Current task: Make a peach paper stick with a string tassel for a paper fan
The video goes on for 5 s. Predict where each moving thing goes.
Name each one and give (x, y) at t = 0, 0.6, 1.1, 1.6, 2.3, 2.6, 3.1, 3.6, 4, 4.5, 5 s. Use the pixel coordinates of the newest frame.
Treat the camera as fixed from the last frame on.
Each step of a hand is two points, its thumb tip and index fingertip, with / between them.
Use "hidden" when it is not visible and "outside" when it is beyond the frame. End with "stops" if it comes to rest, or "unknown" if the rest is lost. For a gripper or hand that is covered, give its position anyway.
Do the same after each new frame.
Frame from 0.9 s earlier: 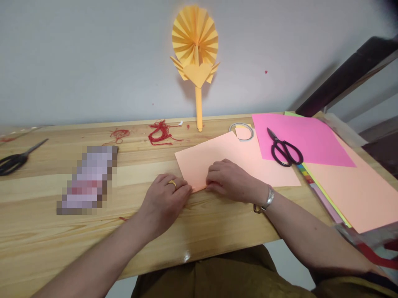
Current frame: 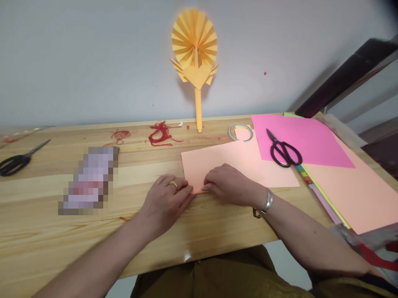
left hand: (192, 192)/(193, 191) (184, 199)/(189, 191) (186, 192)/(191, 188) stops
right hand: (204, 185)/(208, 188) (207, 181)/(200, 179) (208, 180)/(201, 177) (206, 178)/(205, 180) (209, 176)/(201, 171) (206, 180)/(202, 171) (206, 190)/(208, 188) (250, 181)/(257, 185) (255, 173)/(255, 179) (253, 174)/(261, 183) (261, 171)/(253, 169)

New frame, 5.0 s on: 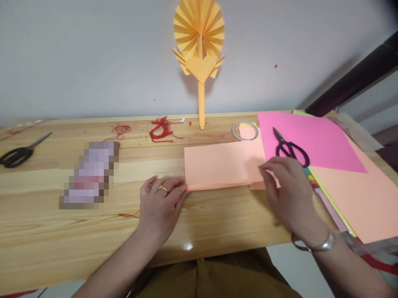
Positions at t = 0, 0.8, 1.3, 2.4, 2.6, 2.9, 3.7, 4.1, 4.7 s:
left hand: (185, 189)/(187, 188) (186, 190)/(186, 188) (173, 191)/(182, 172) (181, 194)/(186, 183) (184, 192)/(187, 183) (187, 192)/(190, 187) (185, 191)/(190, 188) (185, 189)/(190, 188) (185, 186)/(188, 187)
right hand: (265, 174)/(256, 171) (198, 192)/(195, 195) (196, 190)/(195, 194) (197, 191)/(192, 191) (198, 189)/(192, 191) (194, 188)/(193, 192) (220, 172)/(209, 174) stops

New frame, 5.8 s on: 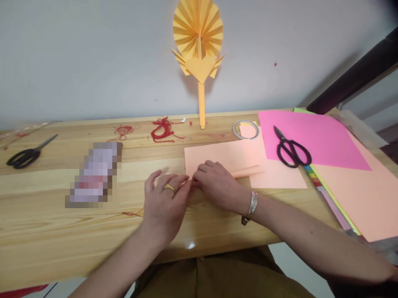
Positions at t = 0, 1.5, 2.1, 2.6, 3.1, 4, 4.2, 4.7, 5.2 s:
left hand: (185, 186)/(191, 182) (186, 188)/(195, 183) (187, 189)/(197, 188) (188, 186)/(197, 184) stops
right hand: (196, 182)/(198, 185) (259, 172)/(260, 180) (238, 164)/(233, 169) (201, 181)/(207, 182) (218, 176)/(225, 182) (262, 166)/(270, 168) (227, 177)/(223, 179) (209, 183)/(210, 184) (254, 174)/(257, 177)

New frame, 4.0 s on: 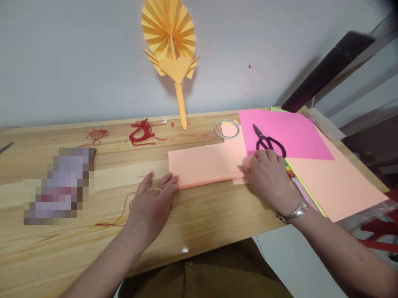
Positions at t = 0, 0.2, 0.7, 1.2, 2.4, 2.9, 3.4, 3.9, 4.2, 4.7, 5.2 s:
left hand: (167, 191)/(179, 187) (166, 192)/(179, 187) (167, 191)/(177, 183) (170, 190)/(178, 185) (166, 192)/(179, 186) (168, 191)/(178, 188) (170, 189)/(178, 183) (169, 190)/(178, 184) (171, 189)/(178, 181) (171, 190)/(176, 187) (169, 197)/(175, 195)
right hand: (242, 164)/(250, 165) (208, 176)/(204, 179) (191, 184)/(193, 185) (235, 172)/(239, 174) (186, 189)/(186, 191) (185, 188)/(184, 189) (191, 186)/(190, 186) (217, 175)/(216, 180) (229, 174)/(229, 179) (230, 175)/(232, 178) (233, 177)/(233, 184)

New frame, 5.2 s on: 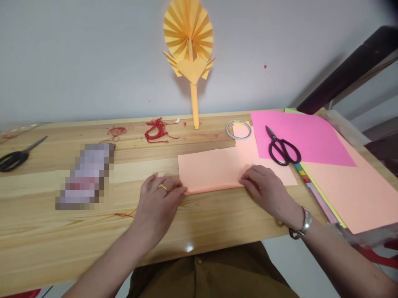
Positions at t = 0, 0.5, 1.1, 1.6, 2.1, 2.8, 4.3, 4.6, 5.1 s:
left hand: (180, 193)/(186, 192) (178, 195)/(186, 193) (180, 194)/(183, 192) (180, 195)/(182, 191) (177, 193)/(178, 190) (180, 195)/(181, 194) (178, 187)/(182, 189) stops
right hand: (244, 178)/(244, 185) (188, 205)/(185, 177) (186, 215)/(185, 170) (185, 213)/(186, 170) (191, 193)/(187, 185) (189, 196)/(188, 174) stops

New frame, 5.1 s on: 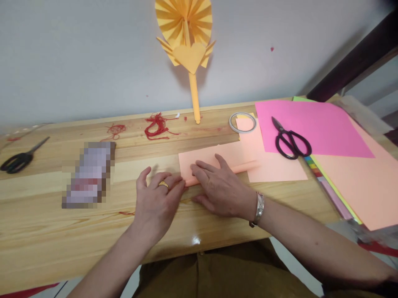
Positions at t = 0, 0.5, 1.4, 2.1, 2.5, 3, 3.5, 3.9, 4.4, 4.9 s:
peach paper sheet with rolled edge: (216, 163) (216, 163) (216, 163) (216, 163) (216, 164) (217, 164) (218, 165) (217, 165) (217, 164) (217, 177)
left hand: (178, 186)/(185, 185) (182, 186)/(188, 183) (178, 186)/(186, 185) (175, 187)/(186, 185) (176, 187)/(186, 185) (177, 188)/(187, 185) (179, 186)/(187, 185) (178, 187)/(187, 185) (178, 187)/(187, 184) (176, 201)/(185, 200)
right hand: (193, 196)/(190, 172) (193, 190)/(191, 176) (192, 178)/(200, 175) (243, 159)/(254, 166) (249, 161)/(257, 161) (206, 179)/(206, 183) (204, 180)/(204, 180) (244, 170)/(250, 178) (258, 169)/(250, 173) (252, 189)/(251, 192)

